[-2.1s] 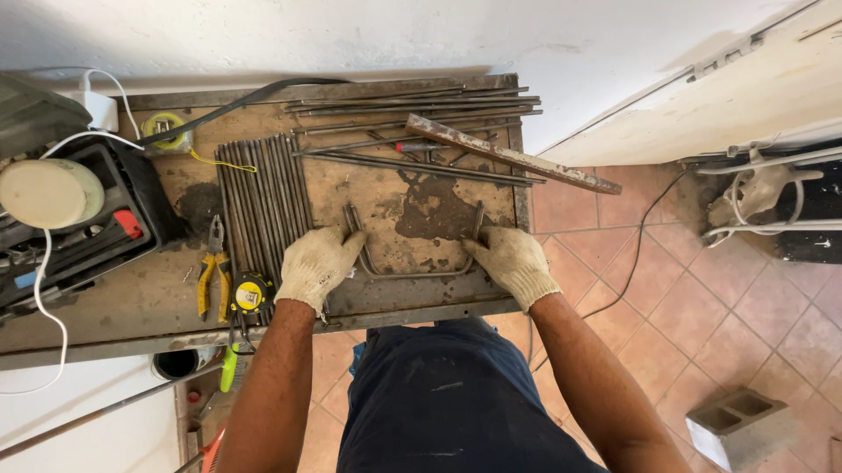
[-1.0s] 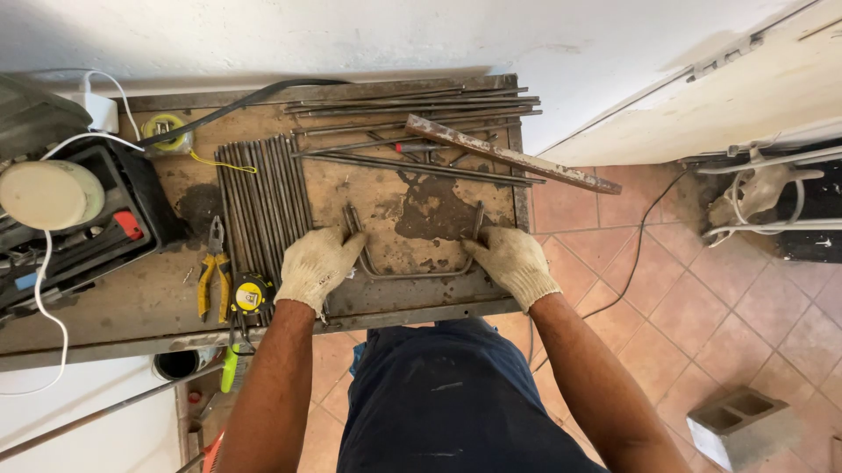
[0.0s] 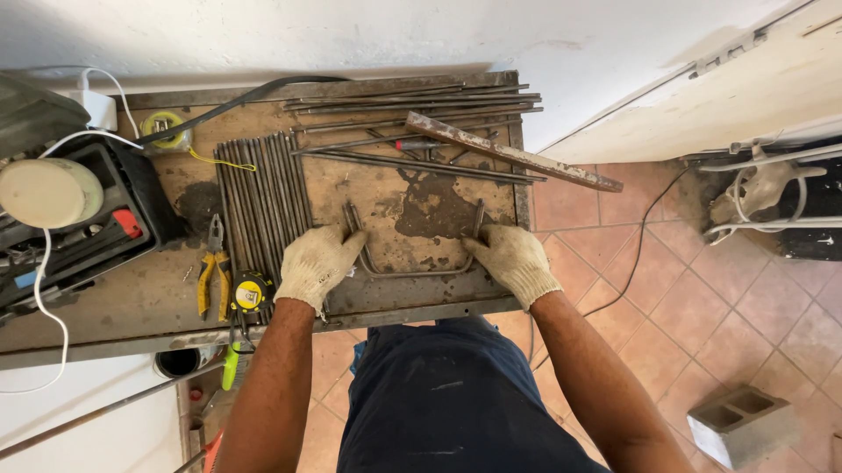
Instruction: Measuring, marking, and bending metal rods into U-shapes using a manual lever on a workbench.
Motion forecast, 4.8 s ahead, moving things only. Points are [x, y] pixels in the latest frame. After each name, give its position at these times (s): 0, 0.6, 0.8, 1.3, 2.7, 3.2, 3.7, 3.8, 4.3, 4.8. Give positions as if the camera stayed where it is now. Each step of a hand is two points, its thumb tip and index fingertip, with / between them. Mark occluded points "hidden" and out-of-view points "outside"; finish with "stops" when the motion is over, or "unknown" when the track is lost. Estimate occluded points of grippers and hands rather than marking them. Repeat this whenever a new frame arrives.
U-shaped bent metal rod: [418, 273] [420, 273] [422, 272] [424, 276] [426, 269] [434, 237] [455, 240] [455, 241] [438, 253] [445, 244]
left hand: [368, 235]/[344, 259] [368, 237]/[347, 258] [371, 236]/[351, 254] [376, 244]/[356, 259] [378, 241]/[357, 258] [377, 220]/[371, 220] [400, 245]/[391, 223] [396, 243]/[388, 221] [381, 248]/[378, 219] [380, 247]/[380, 218]
right hand: [462, 244]/[484, 254] [464, 242]/[485, 253] [470, 243]/[490, 251] [476, 248]/[491, 251] [475, 243]/[486, 239] [499, 219]/[497, 208] [512, 219]/[508, 196] [514, 220]/[511, 196] [500, 234]/[497, 215] [510, 244]/[510, 225]

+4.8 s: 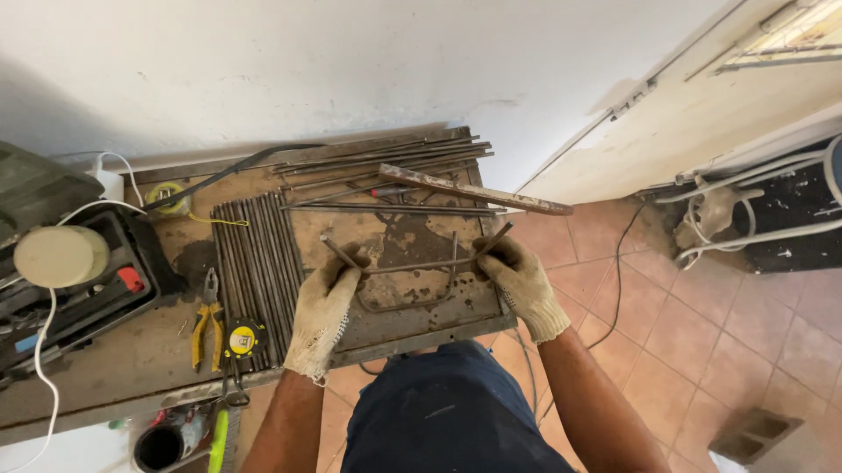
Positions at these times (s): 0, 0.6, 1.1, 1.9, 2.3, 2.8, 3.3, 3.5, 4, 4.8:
U-shaped bent metal rod: [418, 265] [449, 262] [461, 262] [533, 265] [500, 288] [495, 286] [499, 286] [502, 288] [496, 293] [492, 293]
rusty square metal lever tube: [476, 192] [476, 192] [476, 192] [476, 192] [476, 192] [476, 192] [461, 190] [479, 199] [570, 232] [579, 307]
left hand: [359, 271]/[359, 247] [394, 258]/[392, 239] [423, 256]/[421, 242] [545, 269]/[533, 263] [482, 294]/[467, 296] [481, 295]/[462, 303] [483, 290]/[469, 298] [485, 293]/[469, 303] [480, 296]/[464, 306] [477, 298]/[462, 303]
right hand: [475, 260]/[474, 245] [504, 246]/[499, 233] [508, 261]/[504, 248] [571, 261]/[561, 252] [546, 285]/[534, 288] [531, 276]/[523, 292] [509, 227]/[508, 194] [525, 241]/[523, 217] [588, 265]/[579, 253] [591, 369]/[592, 344]

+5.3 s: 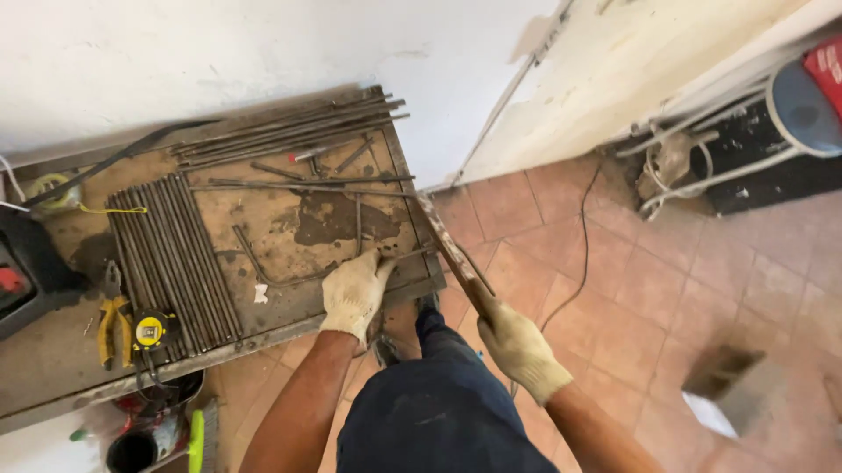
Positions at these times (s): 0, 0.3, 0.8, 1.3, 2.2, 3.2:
rusty square metal lever tube: [467, 276] [556, 323] [563, 379] [516, 342] [504, 346] [513, 390]
left hand: [394, 258]/[380, 267] [395, 257]/[379, 275] [398, 256]/[382, 273] [400, 257]/[381, 274] [404, 255]/[383, 272] [361, 272]/[367, 274]
right hand: [477, 318]/[471, 292] [562, 345]/[549, 350] [569, 394]/[567, 413] [519, 348]/[509, 364] [504, 354]/[498, 372] [535, 419]/[532, 426]

